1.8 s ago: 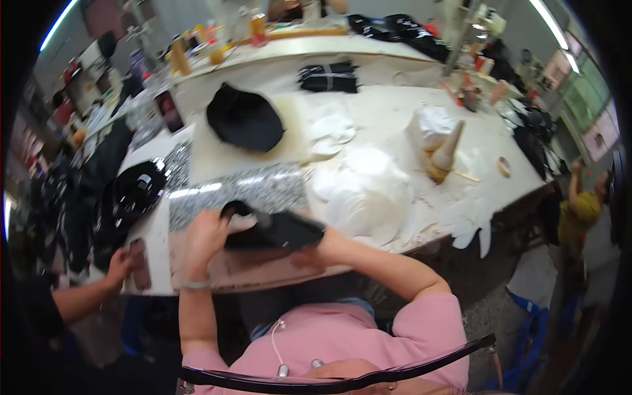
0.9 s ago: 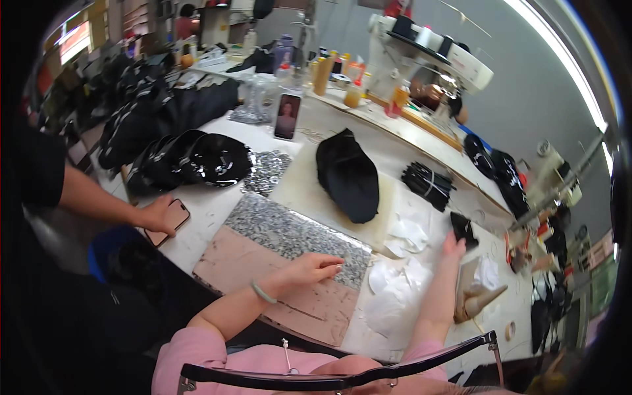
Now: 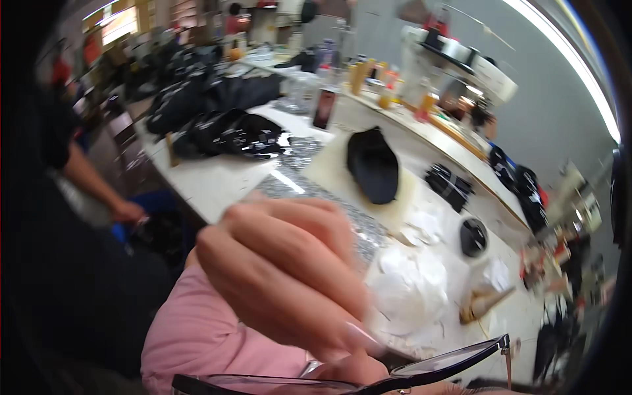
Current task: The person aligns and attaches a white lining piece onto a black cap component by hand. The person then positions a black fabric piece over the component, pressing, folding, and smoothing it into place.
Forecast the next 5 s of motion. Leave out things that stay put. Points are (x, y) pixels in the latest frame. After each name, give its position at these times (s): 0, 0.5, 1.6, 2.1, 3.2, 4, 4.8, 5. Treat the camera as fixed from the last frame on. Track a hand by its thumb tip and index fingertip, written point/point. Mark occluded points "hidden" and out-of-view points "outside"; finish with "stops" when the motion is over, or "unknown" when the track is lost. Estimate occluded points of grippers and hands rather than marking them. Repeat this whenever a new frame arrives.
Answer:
black and grey cap component with strap: (255, 135) (255, 135) (255, 135) (255, 135) (255, 135) (237, 111) (290, 230) (293, 228)
left hand: (333, 358)/(354, 348) (311, 298)/(319, 294) (170, 347)/(179, 356) (152, 369)/(152, 373) (227, 228)/(228, 230) (232, 91)/(230, 87) (319, 206)/(322, 207) (354, 196)/(361, 190)
right hand: (331, 303)/(330, 299) (335, 317)/(324, 322) (274, 288)/(273, 291) (276, 282)/(273, 283) (279, 288)/(278, 286) (275, 292)/(275, 290) (419, 299)/(420, 296) (416, 267)/(423, 264)

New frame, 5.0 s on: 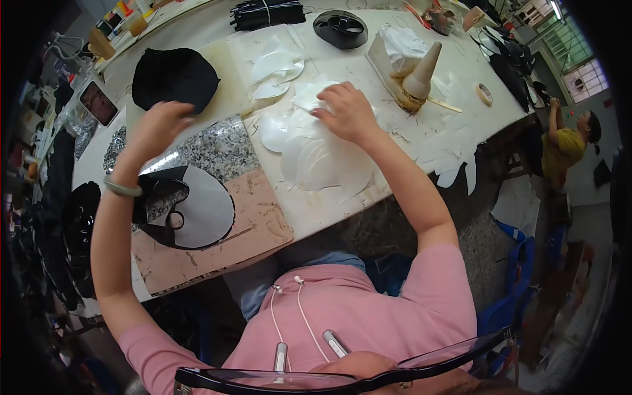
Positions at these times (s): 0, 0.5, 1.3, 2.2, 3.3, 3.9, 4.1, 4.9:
black and grey cap component with strap: (185, 207) (185, 207) (185, 207) (185, 207) (186, 207) (176, 218) stops
white half-round lining piece: hidden hidden (329, 109) (271, 134) hidden (277, 215) (283, 235) (221, 224)
left hand: (188, 123)/(189, 109) (313, 178)/(330, 142) (315, 90)/(321, 91) (200, 236)/(198, 218) (230, 244)/(222, 207) (202, 244)/(197, 233) (200, 251)/(201, 240) (193, 245)/(186, 235)
right hand: (318, 109)/(322, 100) (303, 97)/(304, 99) (354, 117)/(370, 87) (283, 145)/(273, 129) (289, 156)/(284, 153) (272, 209)/(268, 203) (276, 224)/(271, 220) (224, 215)/(225, 203)

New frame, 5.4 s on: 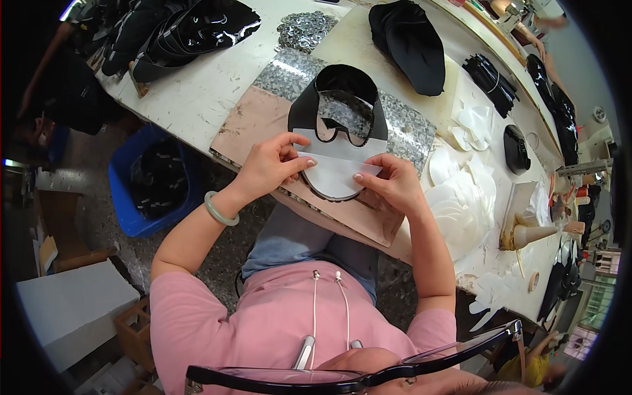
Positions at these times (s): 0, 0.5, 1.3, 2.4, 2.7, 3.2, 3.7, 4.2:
black and grey cap component with strap: (337, 130) (337, 130) (351, 143) (355, 127) stops
white half-round lining piece: (338, 175) (330, 177) (325, 170) (358, 102) (351, 93) stops
left hand: (310, 165)/(307, 148) (313, 168)/(314, 147) (372, 107)/(363, 88) (313, 128)/(341, 126) (311, 133)/(349, 116) (413, 346)/(421, 345) (360, 304)/(367, 303) (380, 296)/(398, 299)
right hand: (358, 177)/(364, 171) (351, 176)/(364, 165) (390, 196)/(377, 192) (510, 258)/(512, 264) (514, 257)/(514, 259) (523, 280)/(522, 277) (377, 304)/(366, 291) (396, 282)/(380, 274)

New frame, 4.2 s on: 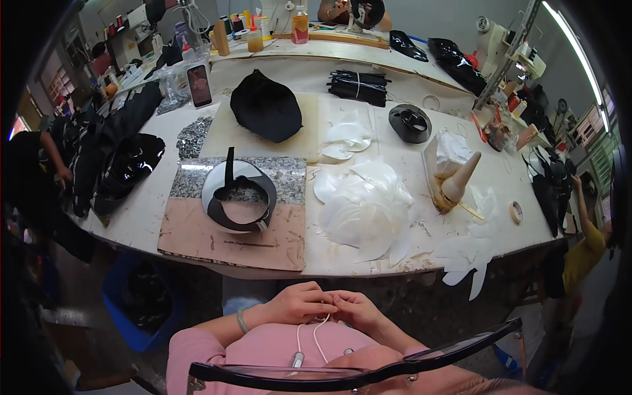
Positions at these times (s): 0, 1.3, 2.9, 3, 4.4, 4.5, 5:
bunch of stuck-together white lining strips: (470, 244) (470, 244) (470, 244) (470, 244) (479, 244) (479, 243) (497, 247)
left hand: (323, 313)/(338, 309) (287, 304)/(298, 293) (208, 67)/(219, 59) (246, 62)/(254, 54) (454, 279)/(468, 262) (458, 275)/(471, 257) (472, 258)/(466, 237)
right hand: (337, 297)/(321, 297) outside (304, 239)/(294, 235) (347, 249)/(343, 230) (475, 271)/(483, 271) (477, 269)/(483, 269) (501, 270)/(503, 268)

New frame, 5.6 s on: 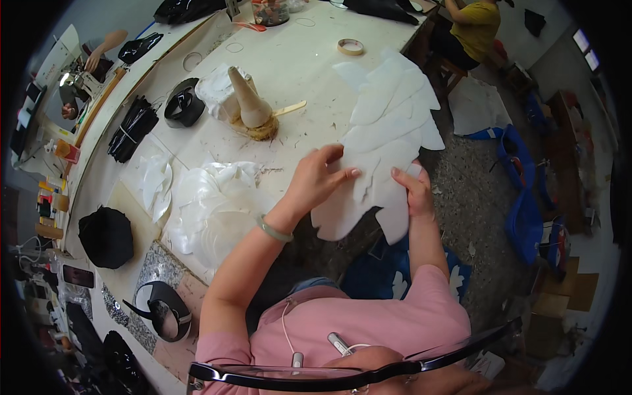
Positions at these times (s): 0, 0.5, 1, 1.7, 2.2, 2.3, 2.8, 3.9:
bunch of stuck-together white lining strips: (380, 143) (394, 175) (441, 150) (290, 221) (259, 262) (274, 239) (244, 263) (338, 223)
left hand: (349, 169)/(348, 153) (355, 220)/(355, 209) (360, 244)/(355, 240) (296, 233)/(289, 200) (283, 264)/(273, 230) (279, 266)/(270, 234) (252, 258)/(247, 230) (322, 233)/(315, 205)
right hand: (402, 169)/(389, 153) (396, 192)/(394, 168) (428, 186)/(428, 169) (331, 221)/(334, 196) (326, 121)/(322, 112) (375, 50)/(364, 48) (277, 203)/(274, 207) (535, 95)/(523, 82)

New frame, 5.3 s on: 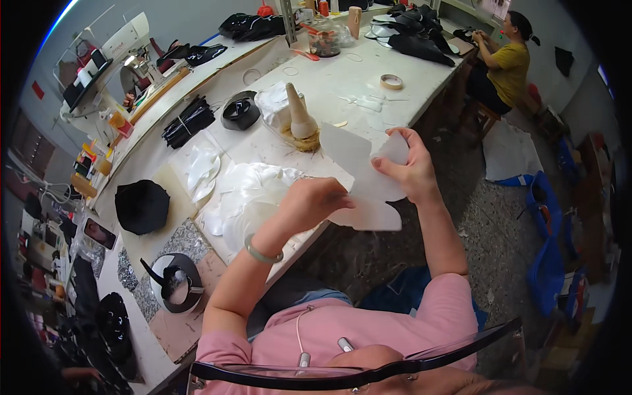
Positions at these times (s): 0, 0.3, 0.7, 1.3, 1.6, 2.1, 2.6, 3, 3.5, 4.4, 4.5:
black and grey cap component with strap: (178, 282) (178, 282) (178, 282) (174, 281) (167, 268) (171, 267) (172, 268) (170, 270) (182, 287) (176, 315) (177, 316)
white half-round lining piece: (167, 266) (167, 266) (167, 266) (165, 265) (159, 253) (163, 251) (162, 251) (162, 252) (164, 259) hidden hidden
bunch of stuck-together white lining strips: (365, 170) (400, 77) (327, 114) stops
long white notched lining strip: (363, 214) (361, 229) (190, 214) (219, 246) (186, 268) (184, 269) (182, 271) (180, 266) (205, 306) (185, 323) (185, 324)
left hand: (350, 208)/(345, 199) (317, 230)/(311, 224) (188, 245)/(186, 225) (194, 283)/(185, 278) (178, 282)/(181, 281) (174, 288)/(178, 271) (177, 292)/(180, 274) (183, 288)/(189, 285) (207, 317)/(203, 305) (186, 327)/(178, 316) (189, 327)/(178, 316)
right hand: (374, 161)/(385, 135) (415, 82)/(422, 77) (362, 96)/(364, 86) (217, 241)/(213, 235) (186, 267)/(181, 257) (181, 268)/(176, 259) (182, 272)/(177, 263) (189, 280)/(184, 271) (196, 301)/(193, 295) (195, 321)/(199, 315) (196, 321)/(199, 315)

